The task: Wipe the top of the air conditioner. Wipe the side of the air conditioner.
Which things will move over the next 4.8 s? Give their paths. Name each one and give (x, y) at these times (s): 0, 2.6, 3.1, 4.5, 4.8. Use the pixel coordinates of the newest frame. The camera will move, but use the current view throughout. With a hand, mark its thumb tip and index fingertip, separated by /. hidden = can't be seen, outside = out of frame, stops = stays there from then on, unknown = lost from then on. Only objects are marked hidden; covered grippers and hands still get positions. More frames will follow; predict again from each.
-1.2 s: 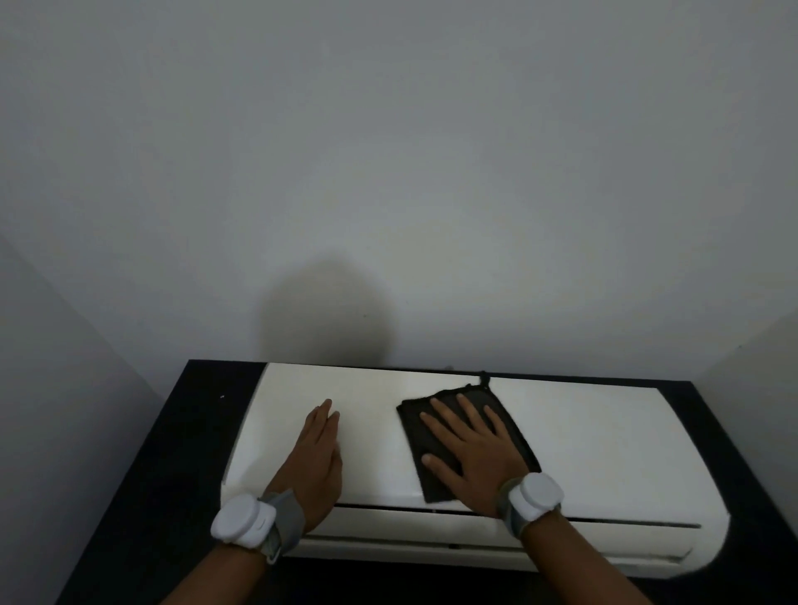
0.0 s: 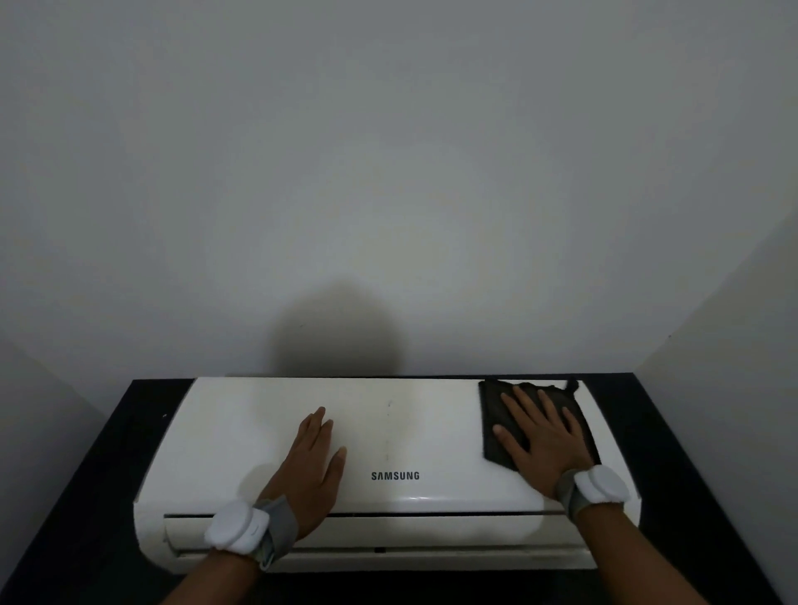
dark gray and yellow cleaning cloth: (536, 424) (431, 476) (431, 497) (596, 537) (520, 554)
left hand: (341, 443)/(326, 405) (335, 544)/(311, 512) (364, 587)/(363, 531) (395, 586)/(393, 525) (391, 578)/(392, 525)
right hand: (500, 427)/(504, 391) (397, 484)/(400, 428) (393, 506)/(395, 459) (588, 540)/(590, 505) (496, 565)/(502, 514)

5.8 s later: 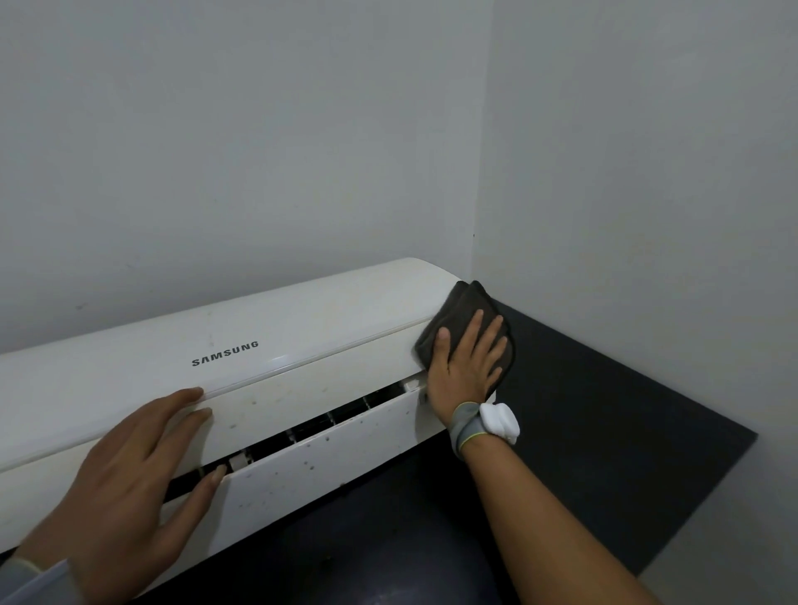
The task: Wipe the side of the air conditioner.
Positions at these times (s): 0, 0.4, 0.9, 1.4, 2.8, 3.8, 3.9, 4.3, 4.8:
dark gray and yellow cleaning cloth: (466, 337) (469, 361) (442, 380) (473, 365) (483, 344) (427, 393) (446, 387) (440, 405) (362, 434)
left hand: (221, 463)/(211, 411) (203, 463)/(192, 405) (221, 460)/(213, 399) (213, 463)/(205, 400) (170, 483)/(166, 420) (120, 519)/(120, 446) (109, 522)/(110, 449) (101, 539)/(102, 455) (93, 550)/(94, 457)
right hand: (443, 328)/(479, 311) (447, 347)/(490, 345) (408, 364)/(457, 357) (447, 349)/(493, 342) (460, 366)/(480, 322) (403, 408)/(429, 365) (423, 398)/(448, 363) (415, 420)/(448, 385) (327, 463)/(365, 402)

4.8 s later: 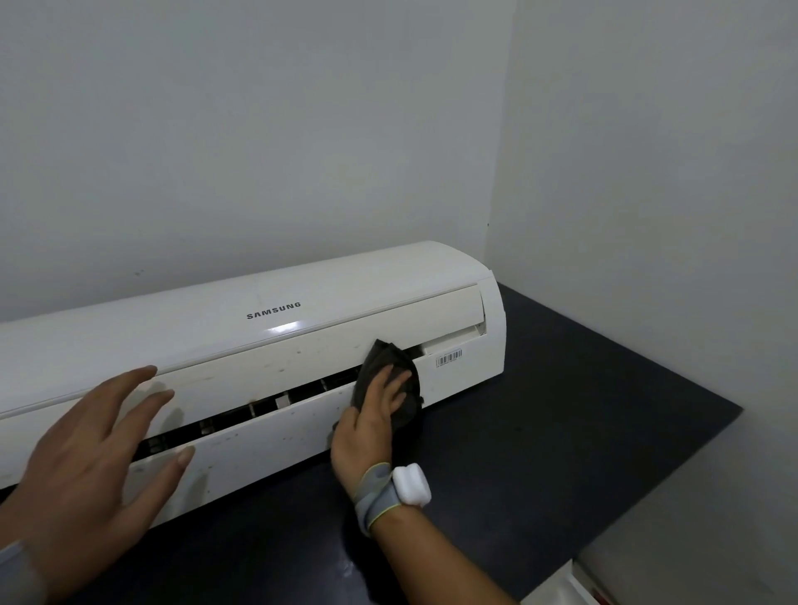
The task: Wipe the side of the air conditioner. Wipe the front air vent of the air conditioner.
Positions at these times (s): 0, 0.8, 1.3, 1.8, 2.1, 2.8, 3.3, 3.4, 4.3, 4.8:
dark gray and yellow cleaning cloth: (387, 387) (410, 389) (334, 412) (379, 382) (301, 434) (389, 379) (448, 376) (433, 386) (312, 437) (309, 414)
left hand: (177, 456)/(174, 385) (177, 458)/(156, 411) (159, 453)/(132, 403) (116, 416)/(97, 372) (91, 423)/(77, 380) (48, 417)/(45, 389) (26, 412)/(45, 380) (33, 406)/(46, 380) (44, 408)/(55, 371) (48, 401)/(56, 367)
right hand: (356, 409)/(390, 361) (380, 408)/(417, 371) (302, 453)/(319, 385) (347, 408)/(379, 359) (269, 482)/(290, 406) (365, 393)/(406, 359) (428, 384)/(467, 362) (413, 396)/(453, 372) (276, 482)/(304, 416) (276, 443)/(310, 399)

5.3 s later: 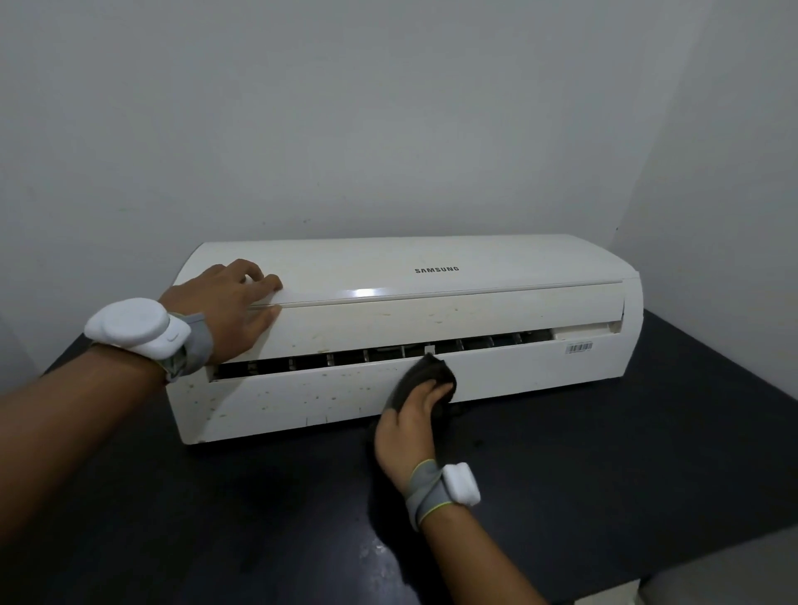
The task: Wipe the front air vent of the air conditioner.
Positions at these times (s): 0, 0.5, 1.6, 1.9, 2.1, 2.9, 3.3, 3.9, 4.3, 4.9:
dark gray and yellow cleaning cloth: (420, 392) (433, 368) (509, 376) (485, 350) (424, 385) (396, 372) (396, 354) (355, 379) (374, 381) (358, 392)
left hand: (278, 301)/(281, 280) (279, 299)/(281, 282) (282, 297)/(277, 285) (273, 301)/(273, 283) (278, 302)/(278, 282) (274, 303)/(277, 280) (272, 300)/(281, 280) (270, 300)/(280, 279) (262, 301)/(275, 282) (247, 297)/(268, 278)
right hand: (394, 408)/(431, 375) (393, 388)/(429, 346) (487, 386)/(521, 360) (449, 374)/(477, 329) (409, 426)/(404, 363) (425, 436)/(377, 414) (429, 409)/(379, 396) (380, 415)/(331, 406) (398, 414)/(346, 405) (385, 429)/(334, 416)

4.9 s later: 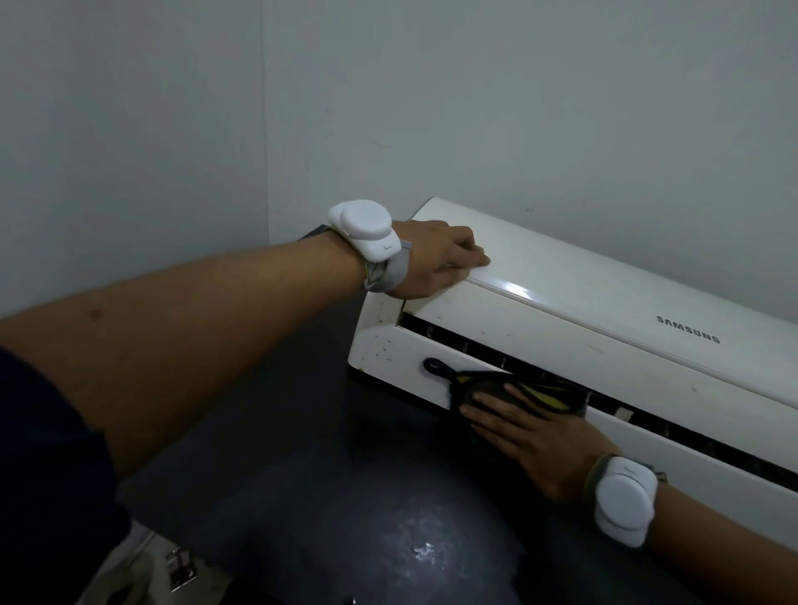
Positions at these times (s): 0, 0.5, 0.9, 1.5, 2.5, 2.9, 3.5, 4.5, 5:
dark gray and yellow cleaning cloth: (511, 409) (470, 371) (481, 391) (423, 359) (418, 331) (396, 358) (394, 334) (482, 388) (562, 419)
left hand: (464, 266)/(487, 255) (457, 263)/(472, 253) (462, 258)/(474, 250) (467, 217)/(454, 245) (393, 188)/(418, 235) (399, 179)/(418, 236) (401, 162)/(421, 236) (406, 176)/(417, 238) (410, 180)/(419, 237)
right hand: (521, 463)/(477, 418) (469, 411)/(436, 376) (493, 438)/(451, 401) (420, 404)/(383, 370) (423, 353)/(398, 339) (394, 392)/(375, 372) (397, 375)/(371, 350) (510, 442)/(469, 419) (568, 449)/(521, 425)

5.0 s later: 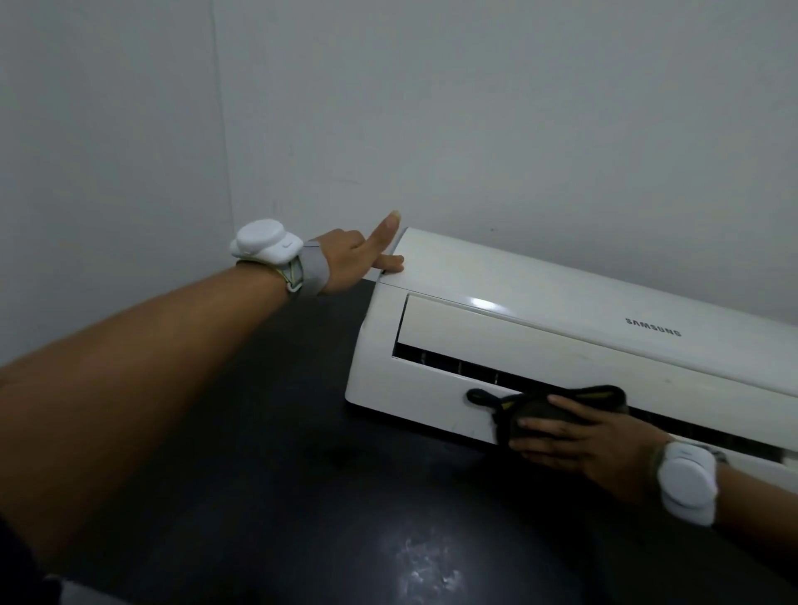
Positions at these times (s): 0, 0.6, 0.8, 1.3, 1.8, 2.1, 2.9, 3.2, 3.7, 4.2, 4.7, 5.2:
dark gray and yellow cleaning cloth: (557, 422) (412, 329) (446, 319) (534, 333) (582, 365) (571, 358) (640, 410) (780, 403) outside outside outside outside
left hand: (394, 217)/(403, 266) (399, 207)/(405, 263) (401, 209)/(409, 262) (437, 234)/(431, 269) (511, 312)/(474, 325) (485, 336)/(497, 308) (537, 352)/(552, 317) (537, 355)/(548, 323) (552, 363)/(547, 328) (544, 364)/(542, 335) (547, 364)/(542, 332) (552, 364)/(545, 332)
right hand: (568, 449)/(521, 434) (416, 351)/(379, 334) (451, 344)/(411, 316) (524, 366)/(494, 314) (580, 411)/(537, 358) (564, 403)/(530, 345) (638, 463)/(596, 396) (747, 427)/(755, 358) (772, 488)/(782, 411) (782, 472)/(780, 394) outside outside

